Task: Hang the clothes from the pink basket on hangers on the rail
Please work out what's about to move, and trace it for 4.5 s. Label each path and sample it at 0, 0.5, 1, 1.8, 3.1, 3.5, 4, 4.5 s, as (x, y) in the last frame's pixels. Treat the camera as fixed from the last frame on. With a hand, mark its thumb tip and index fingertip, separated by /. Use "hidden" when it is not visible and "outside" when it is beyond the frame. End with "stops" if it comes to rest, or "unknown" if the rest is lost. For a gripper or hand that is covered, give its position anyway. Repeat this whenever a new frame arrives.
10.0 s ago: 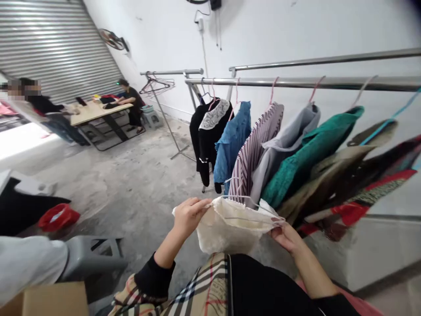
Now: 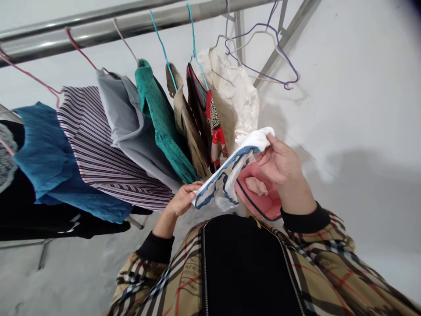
white top with blue trim: (229, 176) (229, 165) (217, 185) (213, 203) (210, 189) (215, 194) (209, 182) (209, 193)
purple wire hanger: (264, 48) (264, 48) (264, 48) (264, 43) (272, 193) (259, 188) (249, 185) (249, 195)
left hand: (198, 194)/(206, 194) (187, 175)/(186, 174) (186, 169)/(184, 172) (199, 186)/(197, 189) (204, 173)/(203, 174) (201, 179)/(206, 175) (197, 176)/(198, 177) (203, 176)/(204, 176)
right hand: (266, 132)/(265, 136) (278, 130)/(278, 136) (269, 173)/(265, 173) (287, 62)/(282, 67) (278, 194)/(272, 199) (264, 189)/(255, 192) (264, 194)/(255, 191) (261, 194)/(254, 198)

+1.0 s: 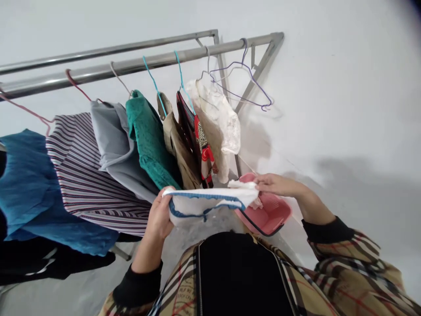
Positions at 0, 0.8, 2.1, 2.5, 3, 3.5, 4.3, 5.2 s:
white top with blue trim: (207, 204) (203, 223) (201, 208) (206, 213) (200, 201) (199, 213) (208, 216) (213, 207)
purple wire hanger: (243, 81) (240, 78) (257, 208) (246, 205) (236, 203) (237, 212) hidden (219, 194)
left hand: (176, 190)/(174, 192) (189, 207)/(187, 209) (194, 192)/(194, 193) (191, 199)/(196, 193) (187, 196)/(189, 196) (193, 196)/(195, 195) (198, 208)/(203, 201) (187, 209)/(191, 201)
right hand: (256, 188)/(253, 188) (261, 91)/(259, 94) (266, 208)/(262, 214) (253, 204)/(246, 207) (253, 209)/(245, 207) (251, 209)/(245, 214) unknown

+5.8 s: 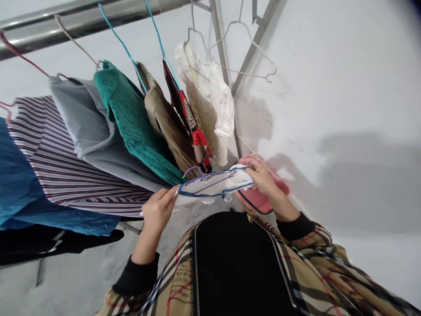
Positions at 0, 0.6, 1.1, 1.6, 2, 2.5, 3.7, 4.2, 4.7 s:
white top with blue trim: (214, 185) (223, 182) (228, 188) (294, 176) (272, 132) (232, 86) (226, 93) stops
purple wire hanger: (209, 179) (211, 173) (235, 168) (284, 133) (263, 80) (215, 14) hidden hidden (213, 35)
white knit top: (248, 181) (248, 181) (248, 181) (248, 181) (248, 181) (248, 181) hidden (251, 170) (276, 145)
left hand: (175, 193)/(178, 187) (187, 192)/(187, 181) (173, 181)/(178, 181) (189, 189)/(189, 180) (202, 197)/(202, 189) (199, 202)/(199, 196) unknown
right hand: (244, 171)/(239, 165) (257, 172)/(249, 170) (284, 175)/(275, 174) (340, 159)/(336, 152) (305, 109)/(299, 102) (228, 23)/(226, 41) unknown

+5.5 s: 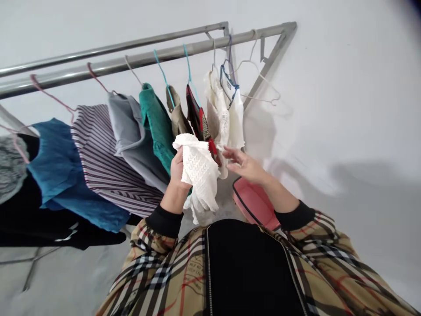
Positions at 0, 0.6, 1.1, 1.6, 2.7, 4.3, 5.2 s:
white knit top: (237, 166) (184, 188) (190, 182) (202, 191) hidden (210, 205) (196, 208)
pale pink wire hanger: (253, 81) (253, 81) (253, 81) (253, 81) (253, 81) (253, 81) (270, 119)
right hand: (226, 168)/(222, 148) (223, 170)/(224, 164) (237, 150)/(239, 150) (237, 155)/(241, 155) (209, 208)/(203, 191) (254, 163)/(253, 168) unknown

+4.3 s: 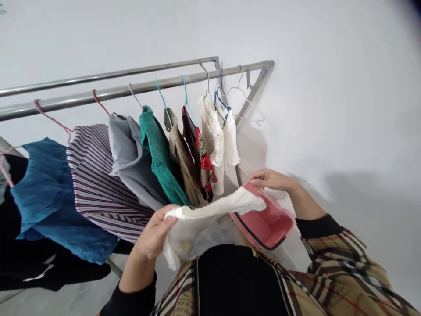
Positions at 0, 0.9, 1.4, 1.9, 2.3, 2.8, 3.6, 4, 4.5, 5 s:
white knit top: (210, 224) (196, 229) (200, 215) (211, 216) (216, 221) (222, 224) (219, 222) (201, 221) (200, 215) (216, 219)
pale pink wire hanger: (243, 104) (260, 137) (275, 167) (248, 181) (222, 188) (205, 201) (207, 195) (233, 199) (218, 207) (223, 204)
left hand: (178, 215)/(183, 213) (187, 212)/(192, 213) (201, 199)/(204, 199) (213, 198)/(216, 199) (213, 206)/(216, 207) (219, 219)/(212, 211) (214, 214)/(215, 213) (191, 205)/(195, 205) (208, 209)/(211, 211) (207, 214)/(210, 206)

